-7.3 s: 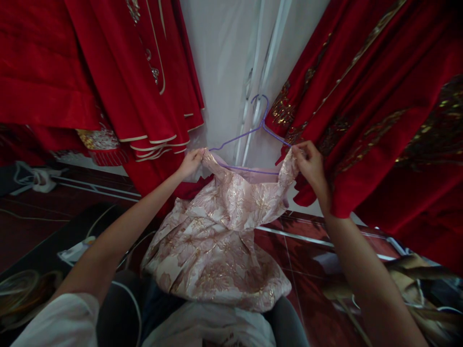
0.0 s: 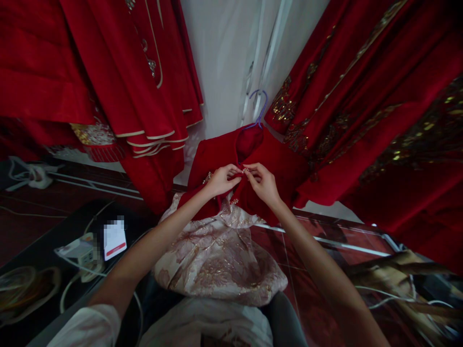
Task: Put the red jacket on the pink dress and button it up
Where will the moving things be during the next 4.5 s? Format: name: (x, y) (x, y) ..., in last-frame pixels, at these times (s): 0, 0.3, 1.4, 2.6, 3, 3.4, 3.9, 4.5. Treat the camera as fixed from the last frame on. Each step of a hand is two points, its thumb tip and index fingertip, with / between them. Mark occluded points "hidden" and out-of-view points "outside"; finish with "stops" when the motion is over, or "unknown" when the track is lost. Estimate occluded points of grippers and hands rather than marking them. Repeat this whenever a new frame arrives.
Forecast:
red jacket: (245, 169) (245, 168) (246, 169) (246, 182) (244, 178) stops
left hand: (241, 178)/(242, 174) (245, 174)/(243, 173) (246, 177)/(247, 175) (238, 191)/(241, 194) (228, 181)/(230, 181) (216, 179)/(213, 172) (218, 170)/(217, 170) (220, 172)/(218, 169)
right hand: (248, 172)/(244, 168) (249, 172)/(245, 163) (248, 174)/(247, 162) (266, 200)/(259, 196) (235, 191)/(237, 184) (231, 191)/(238, 187) (225, 174)/(226, 172) (222, 170)/(223, 168)

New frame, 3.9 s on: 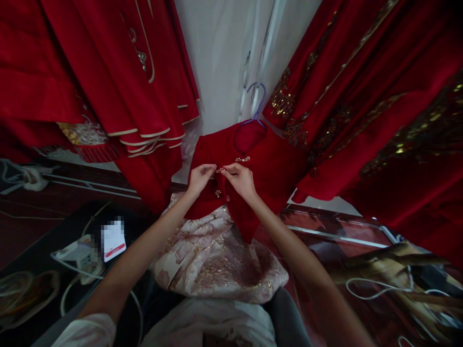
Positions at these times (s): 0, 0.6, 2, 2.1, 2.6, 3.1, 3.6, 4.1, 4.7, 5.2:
left hand: (216, 168)/(215, 168) (218, 170)/(216, 167) (222, 202)/(222, 194) (221, 202)/(222, 195) (219, 195)/(216, 196) (217, 197)/(217, 194) stops
right hand: (223, 172)/(224, 170) (220, 167)/(220, 166) (226, 203)/(228, 200) (227, 207)/(229, 202) (233, 199)/(239, 196) (224, 194)/(225, 191) (224, 198)/(223, 194) (225, 197)/(223, 194) (224, 196)/(223, 193) (241, 190)/(238, 187)

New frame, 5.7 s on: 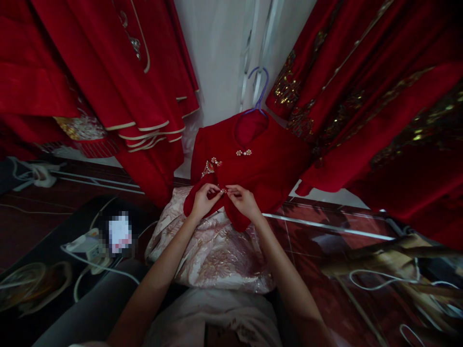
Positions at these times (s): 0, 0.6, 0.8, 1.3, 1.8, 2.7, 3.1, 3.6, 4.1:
pink brocade dress: (215, 249) (215, 249) (215, 249) (215, 249) (215, 249) (215, 249) (215, 249) (215, 249) (221, 224)
red jacket: (243, 168) (243, 168) (244, 168) (244, 169) (245, 169) (246, 170) (244, 170) (251, 139) (259, 169)
left hand: (221, 193)/(219, 191) (215, 172)/(216, 170) (217, 165)/(219, 162) (221, 164)/(223, 164) (248, 156)/(247, 153) (248, 156)/(245, 152) (236, 154)/(233, 159) (215, 131)/(214, 128) (212, 125)/(208, 136)
right hand: (229, 194)/(226, 188) (225, 199)/(226, 193) (226, 198)/(226, 193) (227, 197)/(226, 193) (227, 198)/(227, 194) (256, 159)/(255, 157) (242, 137)/(259, 135) (284, 133)/(291, 143) (298, 139)/(298, 146)

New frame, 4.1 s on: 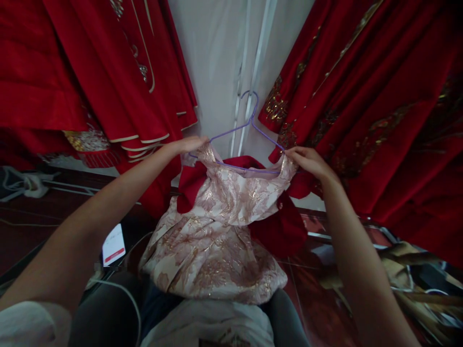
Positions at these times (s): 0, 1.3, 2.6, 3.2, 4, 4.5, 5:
red jacket: (250, 178) (190, 184) (190, 184) (190, 184) (189, 192) (185, 170) (197, 170)
left hand: (209, 138)/(205, 148) (239, 181)/(238, 182) (193, 163)/(194, 164) (214, 146)/(213, 147) (210, 174)/(211, 174) (196, 124)/(197, 125) (237, 122)/(234, 127)
right hand: (286, 151)/(286, 158) (306, 167)/(307, 168) (291, 144)/(290, 147) (293, 142)/(292, 148) (289, 140)/(294, 149) stops

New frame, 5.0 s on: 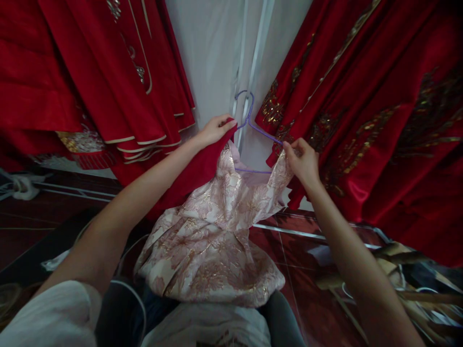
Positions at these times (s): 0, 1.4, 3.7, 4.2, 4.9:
red jacket: (194, 172) (187, 174) (205, 165) (228, 156) (234, 158)
left hand: (235, 124)/(231, 129) (219, 137)/(220, 141) (221, 142)/(218, 147) stops
right hand: (285, 143)/(289, 153) (234, 146)/(230, 149) unknown

